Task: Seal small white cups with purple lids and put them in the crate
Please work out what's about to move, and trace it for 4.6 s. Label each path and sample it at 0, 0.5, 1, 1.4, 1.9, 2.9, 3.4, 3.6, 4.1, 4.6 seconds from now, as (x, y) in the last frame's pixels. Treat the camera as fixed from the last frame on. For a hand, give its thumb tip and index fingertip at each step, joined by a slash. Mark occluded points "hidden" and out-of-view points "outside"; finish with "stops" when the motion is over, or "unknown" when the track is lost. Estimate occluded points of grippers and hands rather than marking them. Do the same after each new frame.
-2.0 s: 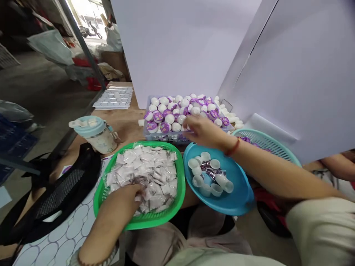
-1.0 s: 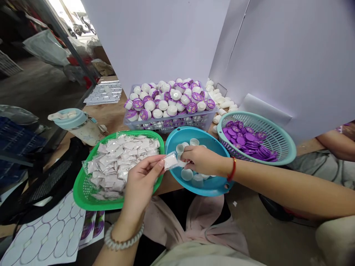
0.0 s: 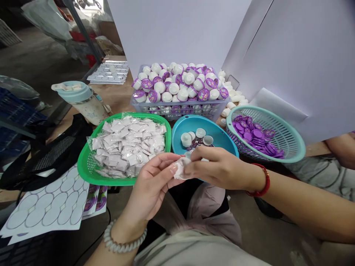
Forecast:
small white cup: (182, 168) (165, 182) (152, 187) (160, 184) (175, 179) (179, 176) (183, 179) (183, 179) (189, 184) (187, 181)
white sachet: (178, 169) (164, 184) (151, 187) (160, 183) hidden hidden hidden hidden hidden hidden
small shiny packet: hidden hidden (199, 146) (160, 188) (177, 177) (181, 176) (185, 178) (185, 178) hidden hidden
purple lid: hidden hidden hidden hidden hidden hidden hidden (264, 120) (195, 176) (187, 173)
left hand: (181, 162)/(178, 159) (164, 177)/(163, 176) (164, 183)/(154, 174) (179, 187)/(168, 173) (186, 184)/(181, 170) (181, 180)/(179, 178) (185, 183)/(182, 181) (185, 183)/(183, 181) (198, 191)/(194, 181) (191, 193)/(181, 172)

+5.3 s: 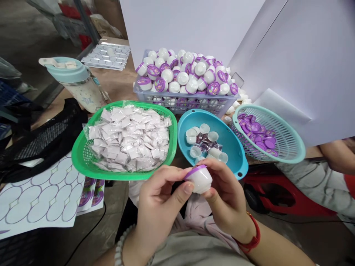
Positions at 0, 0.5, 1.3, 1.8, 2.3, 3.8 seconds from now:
small white cup: (200, 181) (207, 103) (176, 54) (177, 55) hidden hidden
purple lid: (195, 171) (206, 96) hidden hidden hidden hidden
small white cup: hidden hidden hidden hidden (192, 133) (188, 144)
white sachet: hidden hidden hidden hidden (133, 142) (186, 144)
left hand: (192, 181)/(192, 176) (134, 156)/(140, 151) (120, 159)/(133, 150) (127, 154)/(136, 145) (132, 147)/(134, 147) (196, 141)/(194, 134)
right hand: (205, 191)/(199, 164) (206, 110)/(210, 88) (173, 48)/(174, 47) (179, 54)/(173, 52) (199, 131)/(191, 129) (197, 141)/(196, 146)

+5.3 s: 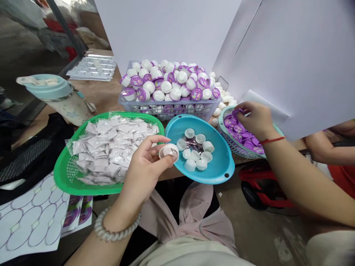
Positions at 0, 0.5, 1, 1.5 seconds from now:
small white cup: (169, 154) (175, 153) (177, 159) (173, 165)
purple lid: (237, 112) (181, 152) (177, 152) (168, 156)
left hand: (180, 154)/(170, 143) (185, 164)/(180, 138) (184, 167)/(179, 146) (169, 163)/(164, 155)
right hand: (233, 114)/(230, 113) (181, 144)/(182, 144) (172, 171)/(173, 156) (169, 177)/(168, 155)

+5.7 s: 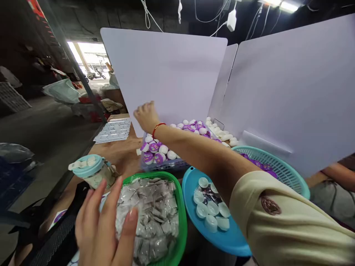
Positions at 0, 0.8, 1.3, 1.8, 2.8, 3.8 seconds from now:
small white cup: hidden hidden hidden (226, 209) outside outside

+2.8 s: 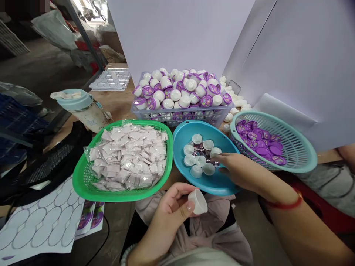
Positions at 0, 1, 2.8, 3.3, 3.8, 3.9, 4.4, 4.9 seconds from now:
small white cup: (198, 202) (176, 223) hidden hidden (184, 227) (183, 228) (184, 225) (180, 203)
white sachet: hidden (139, 175) hidden hidden (184, 226) (183, 227) (184, 222) (180, 202)
small shiny packet: hidden hidden hidden hidden hidden hidden (182, 239) (182, 209)
purple lid: hidden hidden hidden hidden hidden hidden (260, 139) (244, 151)
left hand: (195, 200)/(195, 192) (175, 224)/(184, 213) unknown
right hand: (220, 168)/(210, 165) (147, 181)/(151, 186) unknown

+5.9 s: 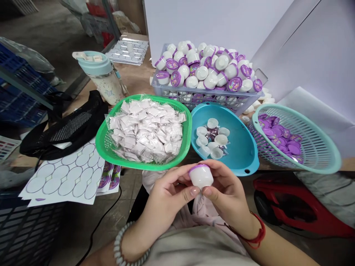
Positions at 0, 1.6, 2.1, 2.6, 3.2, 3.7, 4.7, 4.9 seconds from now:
small white cup: (202, 177) (241, 43) (237, 51) hidden hidden hidden hidden hidden
small white cup: hidden hidden hidden (203, 127) (203, 129) (194, 137) (224, 155) (240, 164)
white sachet: hidden hidden hidden (141, 133) (200, 124) (199, 134) hidden hidden
small shiny packet: hidden hidden hidden hidden hidden (213, 128) (235, 150) (252, 161)
right hand: (204, 190)/(203, 166) (242, 33)/(243, 35) (238, 44)/(241, 45) (265, 32)/(265, 26) (208, 134)/(204, 120) (214, 130)/(213, 126) (241, 158)/(245, 153) (255, 168)/(262, 159)

